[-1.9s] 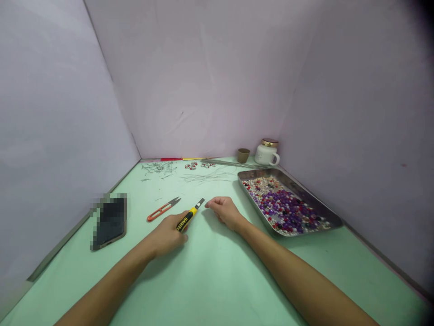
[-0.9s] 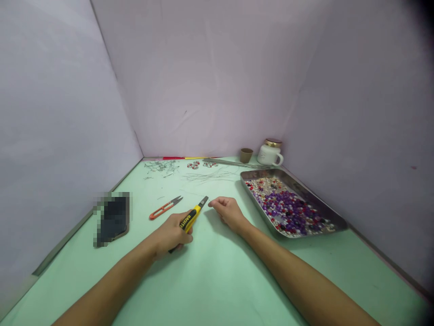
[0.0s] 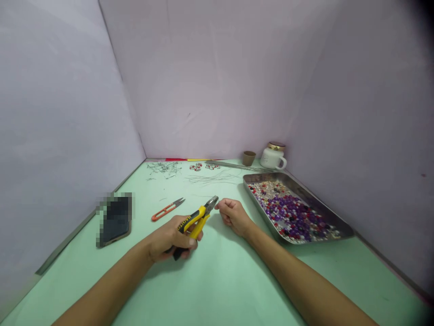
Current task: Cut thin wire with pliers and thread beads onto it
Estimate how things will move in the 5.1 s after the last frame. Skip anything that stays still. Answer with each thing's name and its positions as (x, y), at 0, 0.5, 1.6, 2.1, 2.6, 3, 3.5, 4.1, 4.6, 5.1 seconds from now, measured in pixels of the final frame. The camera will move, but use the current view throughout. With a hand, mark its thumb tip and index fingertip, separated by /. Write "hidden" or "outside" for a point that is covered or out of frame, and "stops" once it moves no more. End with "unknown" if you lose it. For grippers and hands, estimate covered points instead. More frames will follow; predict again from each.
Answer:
yellow and black pliers: (197, 220) (195, 215) (194, 215) (190, 214) (189, 212) (193, 218) (189, 212) (187, 212) (191, 217) (197, 222)
left hand: (193, 245)/(201, 234) (184, 236)/(195, 212) (189, 238)/(200, 222) (187, 238)/(198, 222) (174, 232)/(189, 201) (184, 235)/(200, 217) (183, 234)/(193, 209) (174, 232)/(189, 202) (179, 238)/(199, 215) (182, 245)/(205, 221)
right hand: (218, 203)/(217, 209) (215, 202)/(214, 208) (215, 204)/(214, 210) (214, 205)/(211, 210) (214, 205)/(212, 210) (215, 205)/(212, 211) (213, 206)/(211, 212) (213, 207)/(211, 213) (213, 206)/(211, 212) (227, 196)/(226, 197)

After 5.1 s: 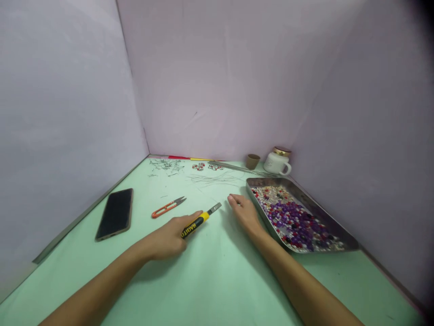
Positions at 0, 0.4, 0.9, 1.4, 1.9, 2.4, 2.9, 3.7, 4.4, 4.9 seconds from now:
yellow and black pliers: (198, 222) (205, 237) (190, 214) (198, 226) (199, 228) (198, 228) (199, 228) (198, 229) (198, 229) (188, 209)
thin metal wire: (210, 203) (210, 204) hidden hidden hidden hidden hidden (224, 219) stops
left hand: (182, 244)/(206, 221) (181, 256)/(210, 226) (185, 238)/(198, 220) (190, 248)/(204, 234) (191, 252)/(205, 240) stops
right hand: (230, 197)/(228, 199) (214, 208)/(213, 212) (224, 210)/(224, 214) (226, 224)/(228, 229) (226, 224)/(228, 230) (227, 224)/(228, 229) (227, 225)/(228, 230) (228, 226)/(228, 232) (231, 227)/(226, 231) (229, 228)/(226, 234)

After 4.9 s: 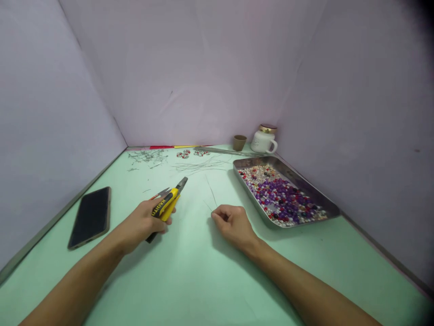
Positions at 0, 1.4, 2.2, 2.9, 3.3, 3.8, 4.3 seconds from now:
yellow and black pliers: (168, 202) (159, 195) (184, 225) (185, 225) (186, 221) (177, 214) (190, 222)
thin metal wire: (210, 209) (219, 191) (217, 196) (215, 200) (213, 199) (218, 197) (219, 196)
left hand: (168, 226)/(176, 214) (161, 214)/(168, 196) (178, 253)/(191, 230) (178, 253)/(194, 235) (179, 248)/(194, 230) (170, 239)/(184, 216) (179, 254)/(198, 225)
right hand: (216, 215)/(213, 221) (219, 201)/(217, 202) (228, 194)/(228, 192) (223, 198)/(223, 197) (222, 204)/(220, 203) (229, 196)/(230, 197) (230, 196)/(232, 198)

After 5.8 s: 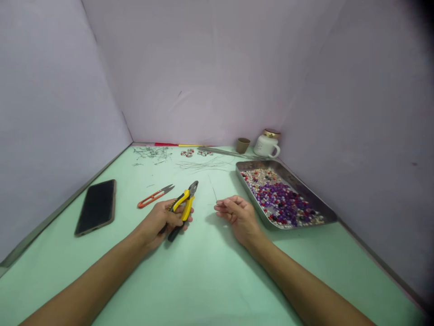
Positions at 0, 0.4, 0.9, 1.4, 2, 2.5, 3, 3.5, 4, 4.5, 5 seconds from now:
thin metal wire: (220, 204) (218, 198) (215, 192) (217, 196) (216, 196) (216, 194) (216, 191) (218, 195) stops
left hand: (183, 222)/(191, 201) (180, 215)/(188, 197) (181, 213)/(188, 194) (180, 212)/(186, 199) (181, 212)/(183, 202) (181, 212)/(187, 196) stops
right hand: (225, 198)/(227, 201) (212, 211)/(208, 212) (218, 199)/(214, 199) (222, 196)/(222, 195) (222, 201)/(222, 203) (223, 202)/(222, 205) stops

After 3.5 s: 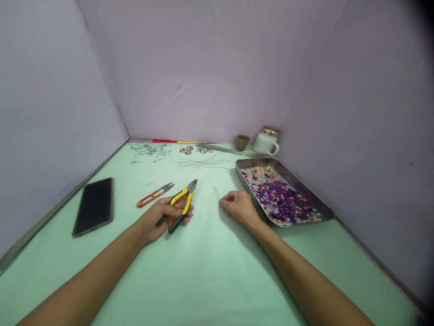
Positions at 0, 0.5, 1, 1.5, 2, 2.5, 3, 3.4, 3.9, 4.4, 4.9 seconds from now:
thin metal wire: (218, 195) (217, 194) (217, 194) (217, 196) (220, 195) hidden hidden hidden hidden hidden (231, 189)
thin metal wire: (216, 193) (216, 193) (216, 193) (216, 193) (216, 193) (217, 194) (218, 194) (220, 195) (228, 188) stops
left hand: (182, 215)/(190, 196) (183, 214)/(190, 198) (182, 215)/(190, 197) (183, 216)/(190, 200) (183, 216)/(186, 206) (182, 214)/(188, 202) (182, 215)/(186, 203) (182, 215)/(184, 206) (182, 216)/(184, 205) (183, 217)/(187, 204) (183, 215)/(188, 201)
right hand: (224, 202)/(222, 205) (226, 202)/(222, 204) (225, 201)/(223, 204) (226, 202)/(224, 206) (231, 210)/(228, 207) (235, 211)/(232, 211) (218, 178)/(219, 177) (215, 181)/(215, 179) (235, 199)/(235, 203) (221, 194)/(221, 191) (239, 199)/(239, 202)

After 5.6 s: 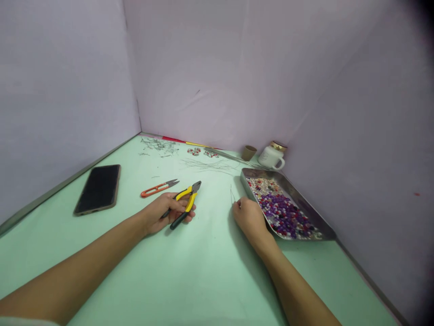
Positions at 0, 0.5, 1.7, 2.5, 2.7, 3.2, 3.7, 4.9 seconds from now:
yellow and black pliers: (186, 198) (186, 200) (188, 200) (207, 223) (206, 224) (202, 218) (203, 222) (205, 221)
thin metal wire: (234, 197) (234, 198) hidden (222, 190) (222, 191) (222, 190) (225, 193) (222, 196)
left hand: (187, 211)/(194, 196) (187, 211)/(194, 197) (187, 213)/(192, 202) (192, 247)/(207, 237) (194, 246)/(209, 238) (200, 234)/(214, 215) (193, 243)/(213, 231) (189, 248)/(204, 236)
right hand: (238, 204)/(239, 208) (241, 204)/(238, 214) (244, 215)/(240, 212) (230, 205)/(235, 213) (230, 205)/(235, 213) (233, 201)/(227, 208) (231, 204)/(228, 211) (232, 206)/(224, 213)

